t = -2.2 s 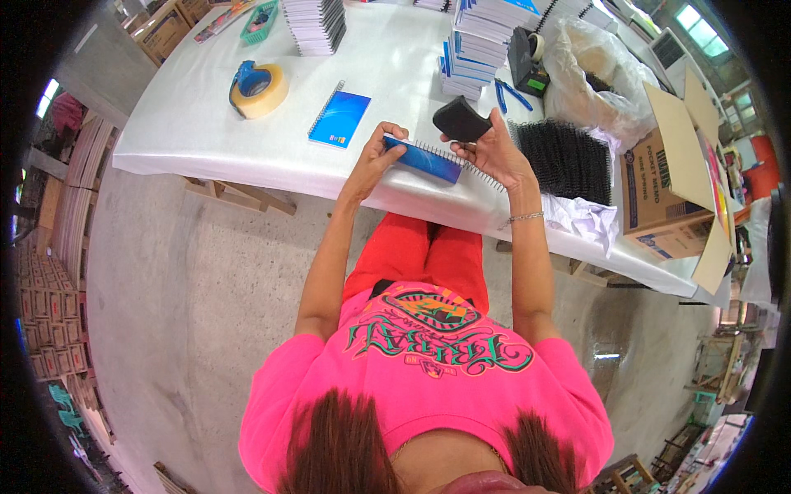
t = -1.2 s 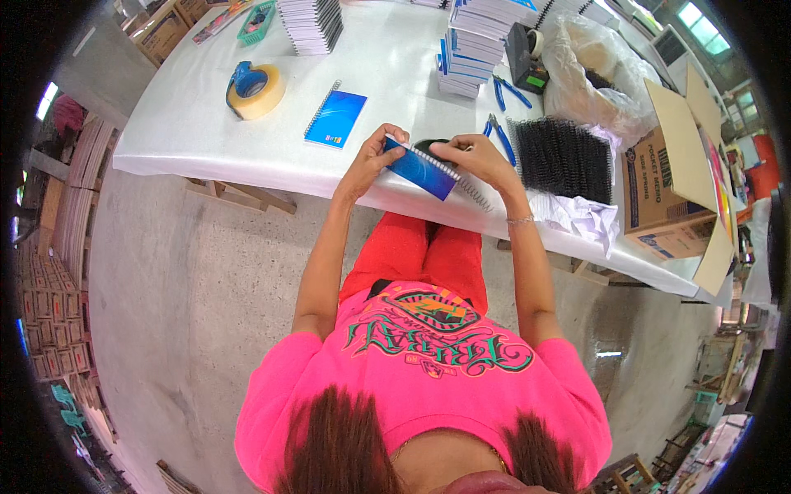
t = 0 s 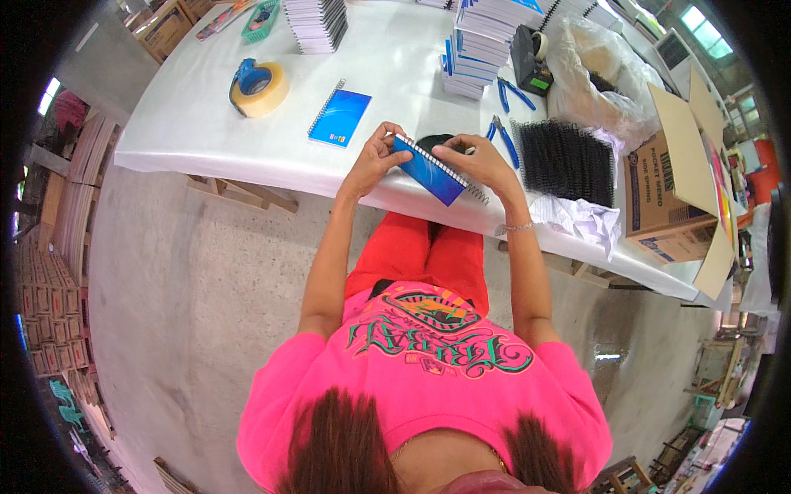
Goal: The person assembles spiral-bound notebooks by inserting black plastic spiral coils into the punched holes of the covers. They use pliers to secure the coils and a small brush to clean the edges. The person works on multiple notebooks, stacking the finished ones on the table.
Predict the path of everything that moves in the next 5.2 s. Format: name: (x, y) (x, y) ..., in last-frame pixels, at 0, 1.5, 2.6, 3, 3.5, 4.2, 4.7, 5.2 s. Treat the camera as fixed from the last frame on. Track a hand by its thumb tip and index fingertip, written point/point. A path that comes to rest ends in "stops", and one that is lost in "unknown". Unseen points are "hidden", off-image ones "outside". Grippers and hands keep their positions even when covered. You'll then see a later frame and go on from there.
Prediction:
blue spiral notebook: (430, 172) (425, 153) (423, 151) (419, 149) (376, 131) (350, 117) (342, 113) (345, 115)
black rubber pad: (438, 146) (452, 110) stops
blue-handled pliers: (502, 138) (496, 131) (392, 183) (391, 186) (455, 168) (484, 146) (483, 146) (490, 150)
black spiral coil: (441, 167) (431, 141) (425, 138) (415, 138) (380, 114) (371, 125) (358, 124) (361, 123)
left hand: (412, 153)/(404, 132) (405, 147)/(402, 139) (395, 155)/(398, 143) (387, 158)/(393, 141) (345, 129)/(357, 107) (331, 153)/(351, 119) (318, 142)/(333, 118) (321, 140)/(326, 123)
right hand: (441, 141)/(441, 148) (473, 145)/(500, 124) (391, 199)/(399, 164) (389, 202)/(396, 170) (445, 168)/(449, 148) (475, 150)/(483, 134) (475, 150)/(481, 134) (535, 60)/(538, 51)

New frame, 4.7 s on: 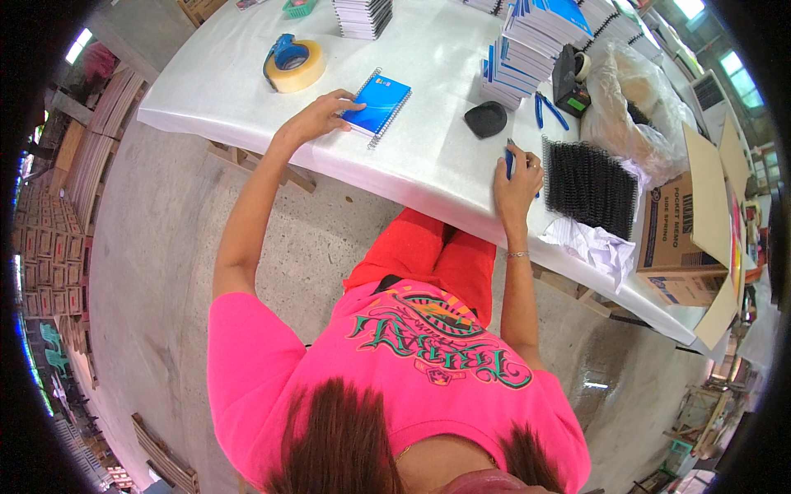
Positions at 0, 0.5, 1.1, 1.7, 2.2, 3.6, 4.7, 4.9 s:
blue spiral notebook: (564, 11) (564, 11) (584, 7) (458, 142) (429, 157) (444, 159) (453, 159) (451, 154)
black spiral coil: hidden hidden hidden hidden (624, 218) (499, 178) (495, 166) (497, 162)
left hand: (348, 128)/(366, 107) (351, 127)/(358, 111) (387, 109)/(396, 77) (442, 139)/(457, 126) (463, 181)/(446, 156) (475, 181)/(464, 164) (456, 154)/(460, 135) (448, 149)/(444, 127)
right hand: (503, 163)/(512, 147) (578, 84)/(581, 75) (587, 11)/(590, 18) (615, 187)/(629, 189) (622, 213)/(630, 217) (500, 187)/(503, 173) (494, 164)/(495, 166) (493, 159)/(497, 161)

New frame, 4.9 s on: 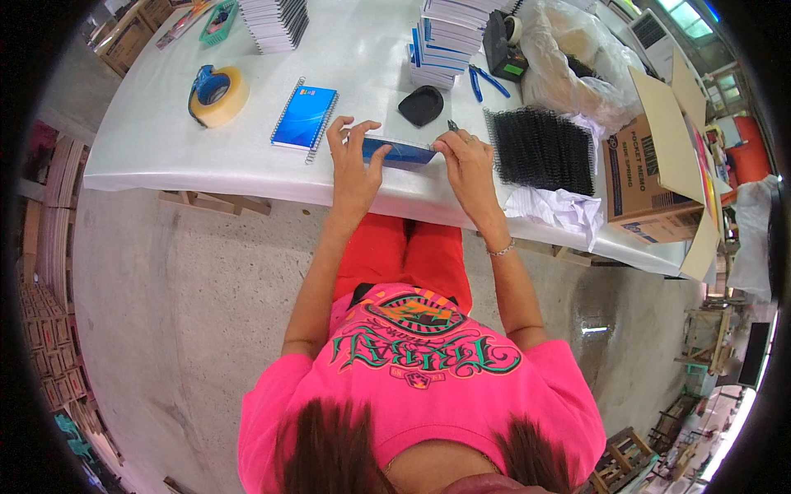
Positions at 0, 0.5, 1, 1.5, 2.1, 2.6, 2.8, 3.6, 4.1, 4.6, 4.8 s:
black rubber pad: (420, 105) (423, 107) (426, 160) (428, 148) (415, 145) (399, 143) (397, 140) (445, 109) stops
blue-handled pliers: (454, 128) (454, 128) (454, 128) (454, 128) (454, 128) (461, 134) (463, 136) (472, 143) (374, 179) (371, 183) (380, 198)
black spiral coil: (440, 148) (445, 183) (440, 189) (426, 182) (413, 168) (409, 169) (407, 164) (404, 137) (401, 131) stops
left hand: (386, 146)/(377, 126) (387, 163)/(362, 134) (392, 170)/(363, 134) (398, 175)/(373, 137) (397, 174)/(365, 116) (397, 173)/(372, 119) (398, 174)/(374, 119) (374, 141)/(368, 130) (364, 149)/(369, 135) (363, 154)/(367, 138) (363, 157)/(367, 140)
right hand: (435, 147)/(440, 146) (418, 130)/(432, 113) (437, 173)/(437, 163) (434, 173)/(438, 164) (425, 158)/(423, 152) (410, 158)/(412, 150) (404, 152)/(407, 144) (459, 154)/(481, 128) (374, 202)/(382, 162) (370, 205)/(377, 166) (384, 192)/(375, 171)

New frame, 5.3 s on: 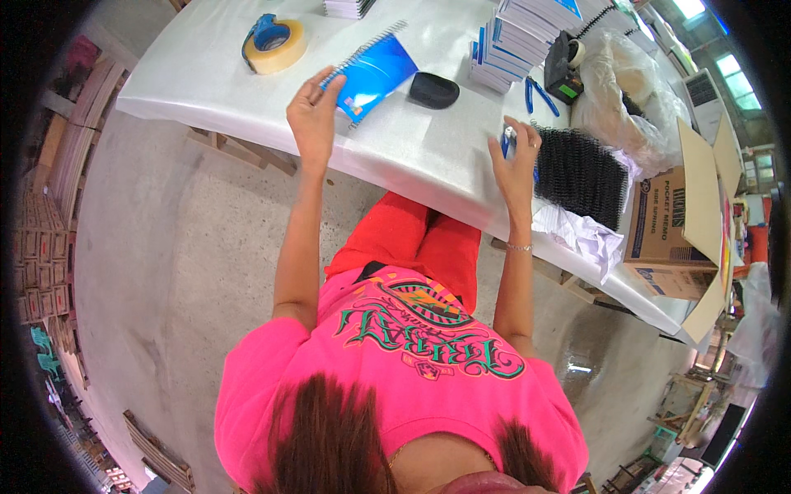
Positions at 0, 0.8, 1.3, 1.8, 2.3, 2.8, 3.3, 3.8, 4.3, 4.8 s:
blue spiral notebook: (372, 77) (361, 84) stops
blue spiral notebook: outside outside outside outside (490, 58) (431, 140) (441, 140) stops
black spiral coil: (363, 51) (348, 63) (345, 65) stops
black spiral coil: hidden hidden hidden hidden hidden (615, 217) (625, 214) (607, 186) (492, 153) (495, 159)
left hand: (343, 80)/(337, 71) (333, 87)/(321, 87) (334, 84)/(323, 88) (326, 83)/(317, 75) (468, 72)/(458, 51) (420, 140)/(434, 127) (477, 161)/(448, 128) (476, 154)/(453, 130) (474, 154)/(455, 133) (473, 155)/(456, 135)
right hand: (489, 141)/(504, 121) (545, 101)/(554, 94) (599, 23)/(598, 20) outside/(569, 6) (519, 91)/(536, 76) (610, 214)/(621, 213) (623, 216)/(628, 217) (616, 185)/(615, 177) (491, 159)/(497, 149) (486, 160)/(492, 149)

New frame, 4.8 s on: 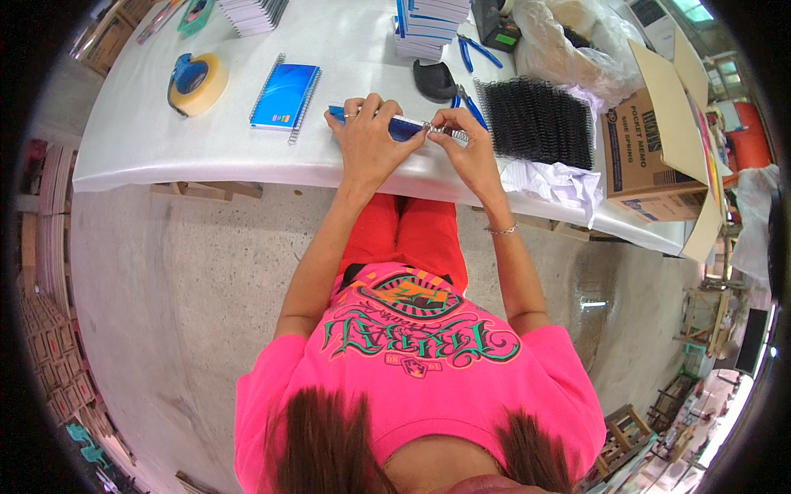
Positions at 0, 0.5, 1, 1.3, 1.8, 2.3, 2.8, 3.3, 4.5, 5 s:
blue spiral notebook: (379, 125) (381, 125) (378, 125) (354, 128) (357, 131) (364, 130) (369, 130) (370, 132) (376, 135) (389, 119)
black rubber pad: (434, 79) (434, 79) (431, 79) (406, 102) (403, 106) (408, 102) (406, 116) (389, 121) (347, 116) (363, 105)
black spiral coil: (442, 131) (431, 121) (438, 124) (430, 150) (438, 159) (439, 146) (409, 142) (409, 143) (387, 133) (393, 107)
left hand: (420, 133)/(397, 118) (407, 123)/(390, 99) (383, 124)/(359, 107) (367, 132)/(330, 105) (377, 142)/(336, 105) (379, 139)/(342, 105) (383, 142)/(342, 87) (381, 139)/(347, 85) (382, 140)/(355, 87) (362, 114)/(352, 101)
right hand: (433, 134)/(436, 122) (429, 117)/(433, 114) (430, 95)/(432, 85) (419, 118)/(419, 102) (427, 98)/(416, 102) (419, 114)/(420, 104) (432, 112)/(423, 111) (411, 120)/(417, 121) (378, 106)/(386, 108) (442, 113)/(465, 88)

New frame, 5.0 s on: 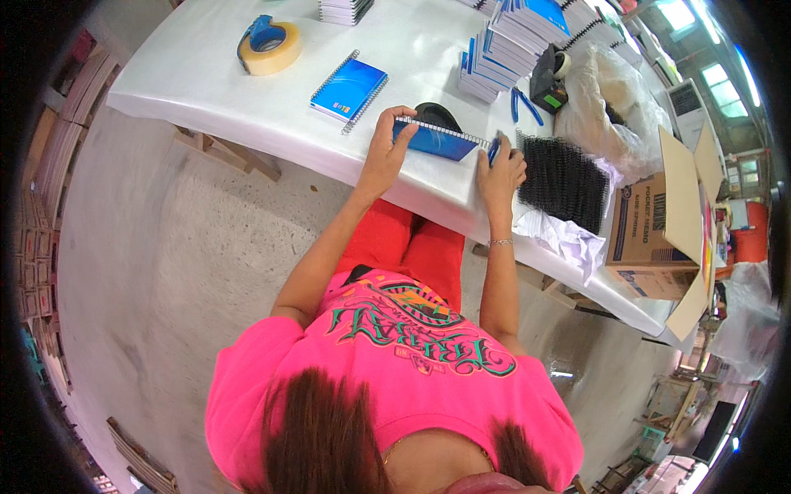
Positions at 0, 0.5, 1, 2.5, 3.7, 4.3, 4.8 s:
blue spiral notebook: (436, 141) (435, 142) (438, 139) (406, 116) (358, 93) (354, 92) (349, 90)
blue-handled pliers: (496, 149) (440, 159) (402, 167) (463, 166) (491, 158) stops
black spiral coil: (444, 131) (446, 132) (443, 127) (404, 93) (368, 106) stops
left hand: (415, 129)/(409, 114) (408, 134)/(412, 123) (400, 139)/(411, 124) (375, 113)/(372, 101) (383, 79)/(386, 66) (370, 85)/(379, 67) (371, 71)/(377, 56)
right hand: (480, 151)/(505, 134) (427, 175)/(451, 139) (395, 185)/(411, 149) (454, 165)/(458, 146) (539, 136)/(551, 127) (571, 85)/(571, 76) (570, 20)/(564, 28)

